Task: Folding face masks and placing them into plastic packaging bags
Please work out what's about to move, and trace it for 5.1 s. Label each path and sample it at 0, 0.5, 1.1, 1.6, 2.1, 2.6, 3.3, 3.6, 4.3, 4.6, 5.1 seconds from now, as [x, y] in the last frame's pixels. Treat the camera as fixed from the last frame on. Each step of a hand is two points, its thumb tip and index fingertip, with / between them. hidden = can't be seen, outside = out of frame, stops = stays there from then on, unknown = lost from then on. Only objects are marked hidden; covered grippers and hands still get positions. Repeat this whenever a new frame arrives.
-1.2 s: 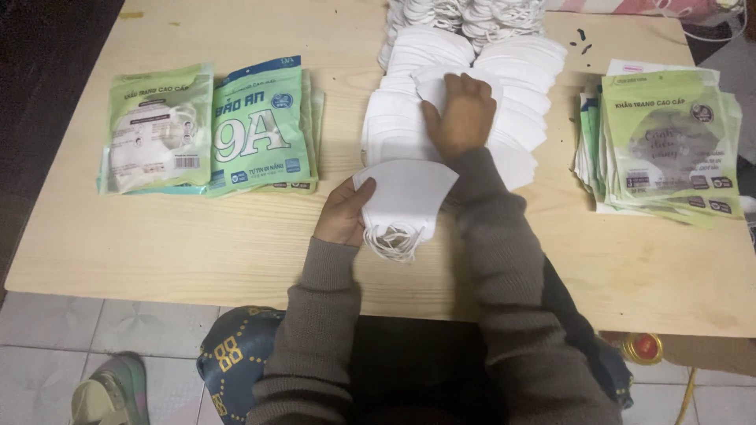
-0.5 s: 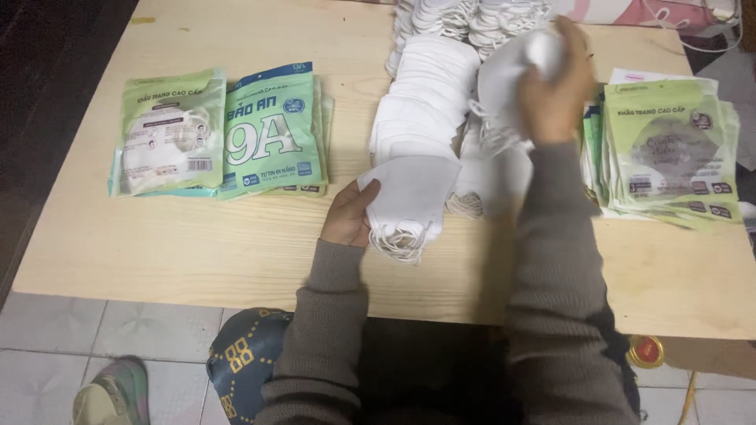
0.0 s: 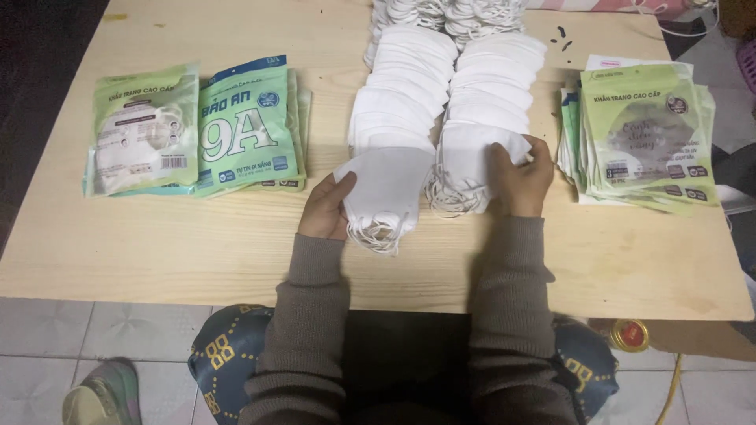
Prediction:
stack of white face masks: [385, 191] [390, 200] [393, 205] [398, 210] [402, 215] [397, 211] [391, 213] [386, 213] [388, 214] [394, 217] [396, 216]
white folded face mask: [482, 153] [479, 143] [398, 188] [402, 200] [406, 207] [400, 203] hidden hidden hidden hidden hidden
white folded face mask: hidden hidden [475, 154] [475, 154] [474, 152] [499, 155] [409, 196] [428, 189] [437, 197] [402, 204] [402, 207]
left hand: [353, 173]/[359, 165] [365, 177]/[371, 169] [363, 174]/[374, 164] [374, 184]/[373, 162] [377, 193]/[387, 186] [377, 195]/[385, 188] [372, 183]/[380, 186] [345, 168]/[381, 179] [368, 177]/[382, 183] [368, 175]/[386, 184] [377, 185]/[385, 186]
right hand: [493, 149]/[516, 138] [507, 127]/[514, 125] [421, 169]/[426, 163] [476, 155]/[503, 121] [489, 146]/[497, 141] [528, 149]/[549, 144] [430, 180]/[437, 171] [439, 172]/[450, 161] [443, 174]/[454, 162] [418, 188]/[420, 176] [473, 174]/[492, 146]

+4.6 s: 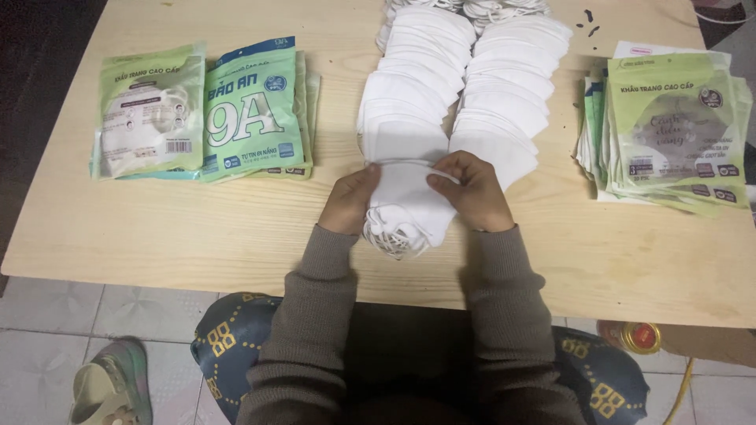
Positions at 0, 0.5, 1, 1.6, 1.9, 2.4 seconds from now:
white folded face mask: [496, 150] [496, 150] [486, 153] [414, 192] [397, 187] [394, 194]
left hand: [379, 165]/[396, 175] [387, 176]/[396, 177] [386, 174]/[392, 164] [374, 166]/[391, 157] [381, 164]/[400, 154] [387, 173]/[405, 163]
right hand: [430, 180]/[433, 167] [488, 166]/[509, 138] [506, 156]/[512, 149] [440, 173]/[449, 165] [430, 173]/[437, 168] [421, 175]/[426, 165]

